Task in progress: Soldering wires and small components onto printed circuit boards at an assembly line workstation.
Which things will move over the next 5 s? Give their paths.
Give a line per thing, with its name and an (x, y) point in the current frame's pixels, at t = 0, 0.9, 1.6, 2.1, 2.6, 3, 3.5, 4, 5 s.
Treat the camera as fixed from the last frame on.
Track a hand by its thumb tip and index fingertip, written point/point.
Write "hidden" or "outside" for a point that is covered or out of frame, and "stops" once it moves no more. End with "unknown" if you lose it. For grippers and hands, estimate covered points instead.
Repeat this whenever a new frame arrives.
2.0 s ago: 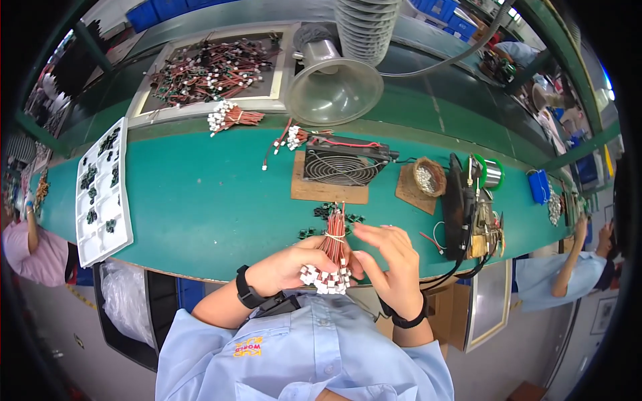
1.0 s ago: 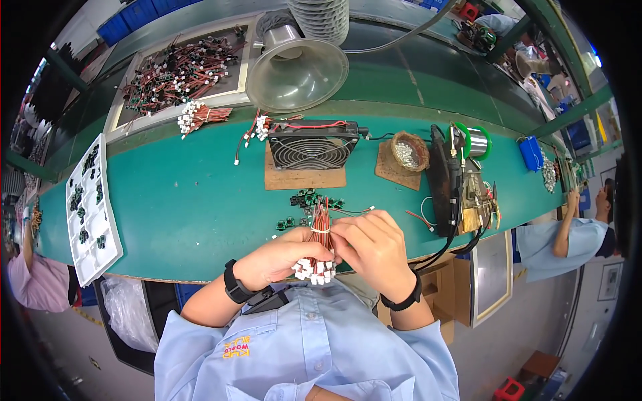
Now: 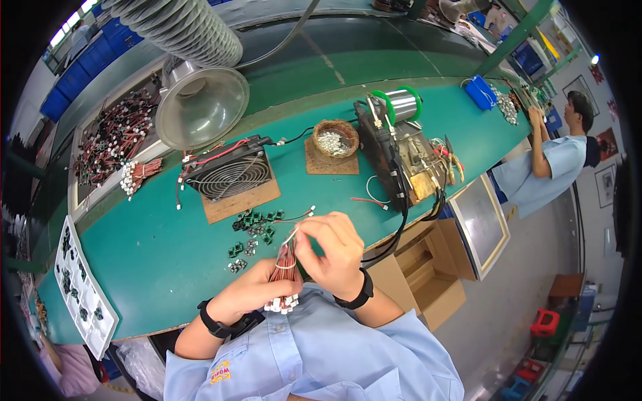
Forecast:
bundle of red wires with white connectors: (284, 276) (305, 260) (294, 253) (285, 247) (276, 249) (284, 253) (292, 236) (288, 246) (300, 244)
white rubber band: (288, 246) (332, 243) (299, 254) (296, 250) (324, 243) (341, 251) (304, 206) (336, 196) (352, 216)
left hand: (299, 286)/(299, 289) (307, 272)/(302, 267) (279, 253)/(274, 249) (270, 243)/(267, 240) (259, 240)/(257, 233) (281, 261)/(279, 247) (315, 246)/(315, 243) (304, 264)/(300, 262) (318, 267)/(317, 256)
right hand: (303, 231)/(306, 228) (364, 222)/(358, 220) (319, 251)/(323, 239) (316, 256)/(320, 250) (368, 251)/(371, 261) (376, 248)/(380, 256) (316, 201)/(308, 210) (376, 167)/(366, 167) (409, 191)/(399, 193)

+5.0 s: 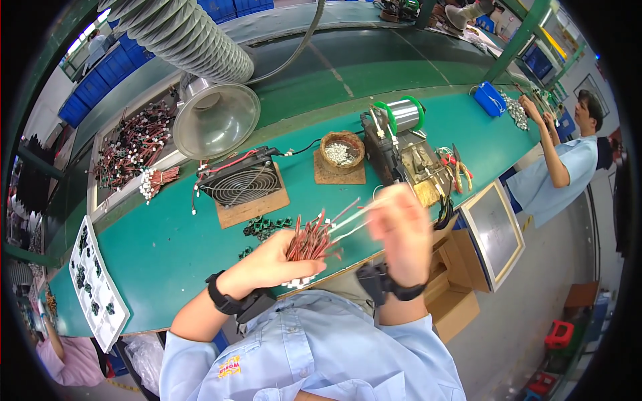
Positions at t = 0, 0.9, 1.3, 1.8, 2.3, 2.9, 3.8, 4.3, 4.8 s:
bundle of red wires with white connectors: (306, 249) (326, 227) (321, 221) (310, 220) (308, 219) (316, 218) stops
white rubber band: (351, 221) (350, 219) (328, 226) (298, 223) (271, 228) (243, 247) (501, 194) (444, 158) (459, 159)
left hand: (320, 270)/(320, 260) (330, 242)/(329, 216) (314, 252)/(294, 225) (285, 227)/(281, 223) (247, 232)/(246, 229) (250, 247)/(247, 248) (227, 301)/(214, 288) (230, 299)/(218, 287) (219, 300)/(199, 287)
right hand: (406, 196)/(397, 199) (307, 222)/(299, 203) (317, 218)/(319, 209) (312, 223)/(313, 206) (297, 243)/(298, 192) (299, 250)/(296, 188) (496, 195)/(493, 194) (451, 159)/(454, 157) (467, 197)/(468, 194)

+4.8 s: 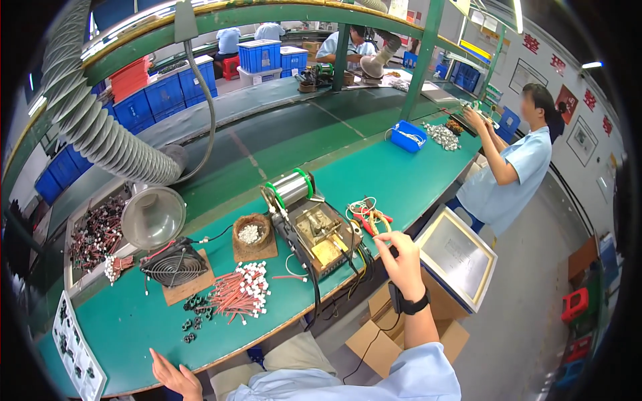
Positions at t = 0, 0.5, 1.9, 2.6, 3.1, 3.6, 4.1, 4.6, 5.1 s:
black soldering iron: (294, 236) (294, 236) (290, 281) (395, 281) (394, 281) (391, 279) (399, 262) (399, 254) (330, 293)
left hand: (177, 366)/(158, 354) (190, 358)/(186, 348) (170, 371)/(170, 364) (246, 233)/(252, 225) (245, 225)/(243, 216) (250, 220)/(247, 212) (250, 225)/(250, 220) (245, 205)/(240, 196) (215, 361)/(206, 350)
right hand: (377, 241)/(378, 237) (290, 343)/(289, 337) (291, 290)/(297, 268) (390, 301)/(402, 282) (390, 301)/(400, 284) (390, 301)/(400, 282) (400, 286)/(410, 271) (402, 280)/(411, 264) (328, 309)/(341, 292)

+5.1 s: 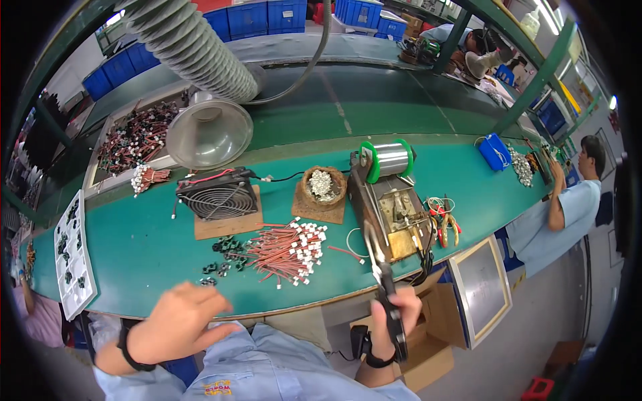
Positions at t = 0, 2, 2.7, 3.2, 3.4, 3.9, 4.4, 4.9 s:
black soldering iron: (387, 291) (295, 289) (311, 274) (317, 276) (321, 274) (324, 273) (324, 271) (311, 275)
single red wire with white connector: hidden (222, 287) (284, 282) (283, 286) (283, 288) (283, 292) stops
small green circuit board: hidden hidden hidden hidden hidden hidden (246, 257) (202, 306)
left hand: (231, 330)/(225, 315) (196, 292)/(192, 290) (218, 288)/(223, 261) (229, 290)/(242, 264) (232, 285)/(242, 259) (220, 277)/(227, 258) (241, 262)/(244, 252) (201, 311)/(206, 296)
right hand: (375, 304)/(396, 292) (276, 307)/(277, 302) (289, 286)/(293, 286) (295, 284)/(303, 285) (296, 285)/(307, 284) (300, 285)/(311, 283) (300, 284)/(310, 282) (287, 297)/(305, 288)

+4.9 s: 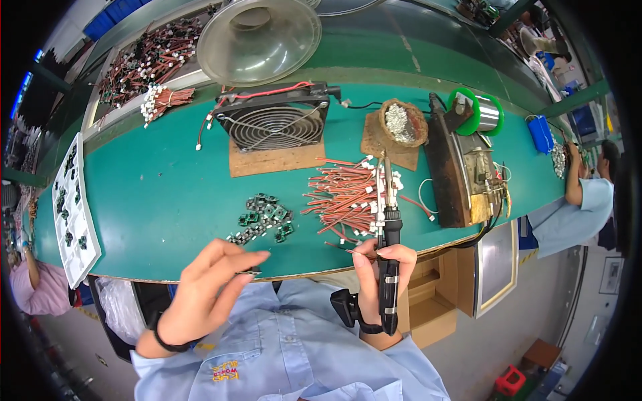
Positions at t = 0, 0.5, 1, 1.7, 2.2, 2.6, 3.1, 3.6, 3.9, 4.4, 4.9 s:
black soldering iron: (390, 233) (328, 241) (315, 241) (311, 243) (309, 244) (309, 242) (309, 242) (308, 239) (310, 240) (310, 240) (324, 237)
single red wire with white connector: (346, 250) (293, 280) (290, 287) (292, 291) (292, 294) (292, 292) (293, 292) (293, 293) (296, 292) (298, 293) (305, 291)
small green circuit board: (251, 273) (265, 270) (273, 285) (273, 291) (273, 293) (273, 292) (273, 293) (275, 294) (277, 295) stops
left hand: (249, 279)/(257, 260) (264, 278)/(268, 258) (263, 285)/(274, 267) (262, 287)/(275, 271) (260, 289)/(275, 272) (259, 289)/(273, 272) (262, 290)/(273, 274) (265, 292)/(274, 277) (267, 291)/(276, 277) (270, 294)/(276, 280) (273, 297)/(274, 281)
right hand: (354, 255)/(383, 249) (294, 286)/(319, 272) (285, 289)/(306, 274) (280, 293)/(295, 280) (280, 296)/(299, 282) (280, 295)/(301, 281) (282, 295)/(302, 280) (283, 295)/(305, 276) (286, 294)/(306, 276) (289, 297)/(308, 277) (293, 296)/(318, 272)

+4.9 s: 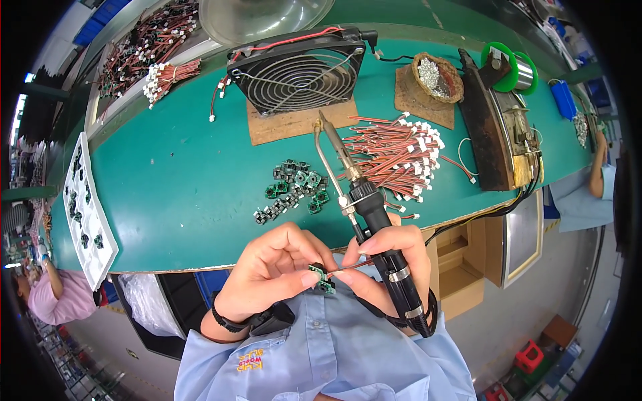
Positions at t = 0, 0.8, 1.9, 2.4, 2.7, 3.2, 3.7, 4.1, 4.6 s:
black soldering iron: (368, 204) (362, 204) (376, 275) (373, 271) (373, 270) (372, 273) (388, 277) (473, 164) (404, 202)
single red wire with white connector: (349, 268) (346, 268) (322, 187) (322, 187) (324, 188) (324, 186) (327, 184) (336, 208) (308, 201)
small green circuit board: (322, 279) (320, 278) (298, 208) (299, 206) (300, 207) (300, 208) (301, 210) (300, 229) (282, 229)
left hand: (315, 278)/(314, 259) (315, 278)/(311, 259) (297, 214)/(282, 206) (298, 215)/(285, 207) (299, 215)/(287, 207) (298, 214)/(286, 208) (299, 213)/(285, 205) (292, 224)/(281, 219) (275, 228)/(265, 220)
right hand: (335, 274)/(365, 245) (333, 277)/(361, 247) (361, 302)/(375, 278) (364, 304)/(380, 271) (364, 302)/(379, 268) (360, 305)/(378, 272) (376, 303)/(395, 277) (464, 166)/(477, 145) (391, 226)/(384, 218)

